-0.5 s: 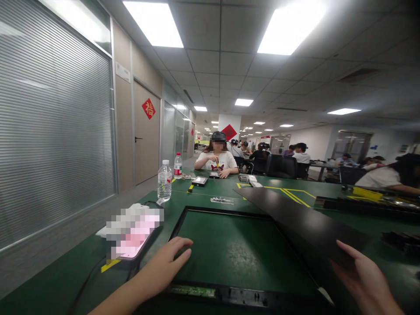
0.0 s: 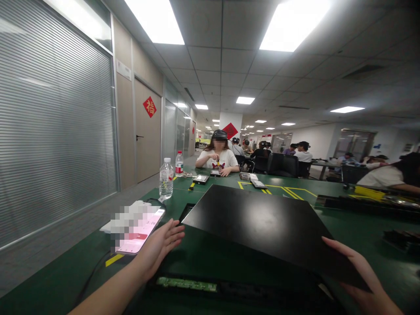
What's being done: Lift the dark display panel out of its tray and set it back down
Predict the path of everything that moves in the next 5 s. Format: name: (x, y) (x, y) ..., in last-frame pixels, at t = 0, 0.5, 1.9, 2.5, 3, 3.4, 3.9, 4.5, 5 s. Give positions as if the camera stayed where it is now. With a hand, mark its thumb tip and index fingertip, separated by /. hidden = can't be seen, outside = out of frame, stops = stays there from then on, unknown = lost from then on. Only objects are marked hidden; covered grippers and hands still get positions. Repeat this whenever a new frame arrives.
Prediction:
dark display panel: hidden (249, 234) (234, 232) (235, 233) (236, 234) (236, 237) (237, 240) (237, 236) (239, 231)
left hand: (173, 219)/(180, 222) (183, 233)/(188, 224) (182, 227)/(185, 214) (186, 234)/(187, 221) (191, 236)/(190, 225) (192, 239)/(190, 228) (196, 243)/(194, 234) (191, 236)/(190, 230) (192, 236)/(193, 230)

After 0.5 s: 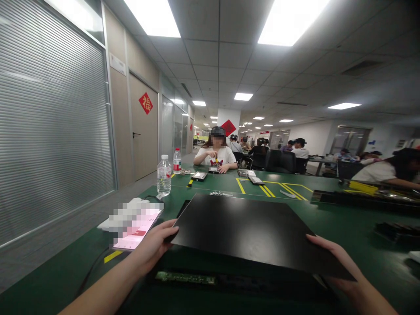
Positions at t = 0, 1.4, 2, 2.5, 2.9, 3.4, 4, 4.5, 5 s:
dark display panel: (246, 227) (231, 226) (232, 227) (233, 228) (233, 231) (234, 234) (234, 230) stops
left hand: (180, 228)/(185, 219) (179, 222)/(182, 210) (184, 229)/(184, 216) (188, 231)/(187, 221) (189, 234)/(187, 223) (193, 237)/(191, 228) (188, 231)/(187, 225) (189, 230)/(191, 225) (188, 228)/(186, 231)
right hand: (310, 245)/(305, 236) (306, 229)/(298, 229) (305, 229)/(299, 229) (306, 227)/(298, 232) (298, 234)/(293, 237) (297, 237)/(295, 240) (300, 237)/(297, 240) (307, 233)/(302, 232) (312, 247)/(296, 235)

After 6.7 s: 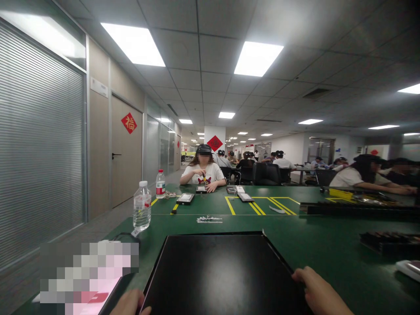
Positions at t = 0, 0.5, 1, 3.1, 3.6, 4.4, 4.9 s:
dark display panel: (218, 276) (214, 292) outside (208, 314) outside outside outside
black tray frame with circuit board: (218, 282) (214, 300) outside outside outside outside outside

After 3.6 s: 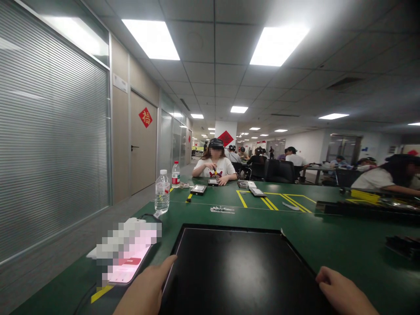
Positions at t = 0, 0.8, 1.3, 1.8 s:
dark display panel: (236, 271) (228, 277) (227, 277) (229, 274)
black tray frame with circuit board: (236, 277) (228, 285) (226, 285) (230, 282)
left hand: (165, 279)/(179, 259) (165, 269)/(162, 256) (165, 264)/(162, 250) (170, 261)/(173, 253)
right hand: (325, 283)/(319, 286) (321, 290)/(316, 293) (319, 290)/(313, 292) (320, 290)/(316, 291)

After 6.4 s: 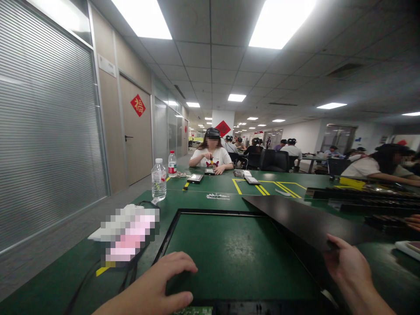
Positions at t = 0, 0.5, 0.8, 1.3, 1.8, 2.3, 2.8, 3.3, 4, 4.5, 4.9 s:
dark display panel: hidden hidden (252, 229) (230, 236) (224, 238) (224, 242) (225, 242) (221, 239) (226, 244) stops
left hand: (188, 300)/(199, 273) (171, 226)/(174, 222) (173, 229)/(177, 225) (168, 234)/(170, 223) (171, 234)/(174, 218) (173, 239)/(173, 223) (178, 243)/(176, 225) (170, 236)/(170, 220) (178, 245)/(175, 230) (179, 246)/(176, 231) (175, 241)/(175, 231)

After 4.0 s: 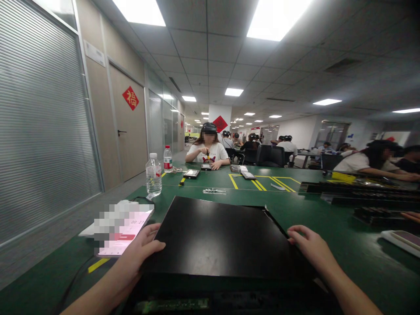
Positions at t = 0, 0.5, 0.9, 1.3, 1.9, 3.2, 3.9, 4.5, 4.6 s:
left hand: (168, 241)/(166, 225) (169, 242)/(167, 227) (165, 236)/(166, 227) (167, 238)/(165, 225) (166, 240)/(166, 227) (162, 243)/(163, 229) (162, 242)/(163, 228) (162, 243)/(163, 231) (162, 247)/(165, 234)
right hand: (290, 231)/(288, 233) (287, 232)/(287, 236) (287, 237)/(287, 240) (288, 237)/(288, 240) (290, 238)/(289, 241) (288, 241)/(286, 242) stops

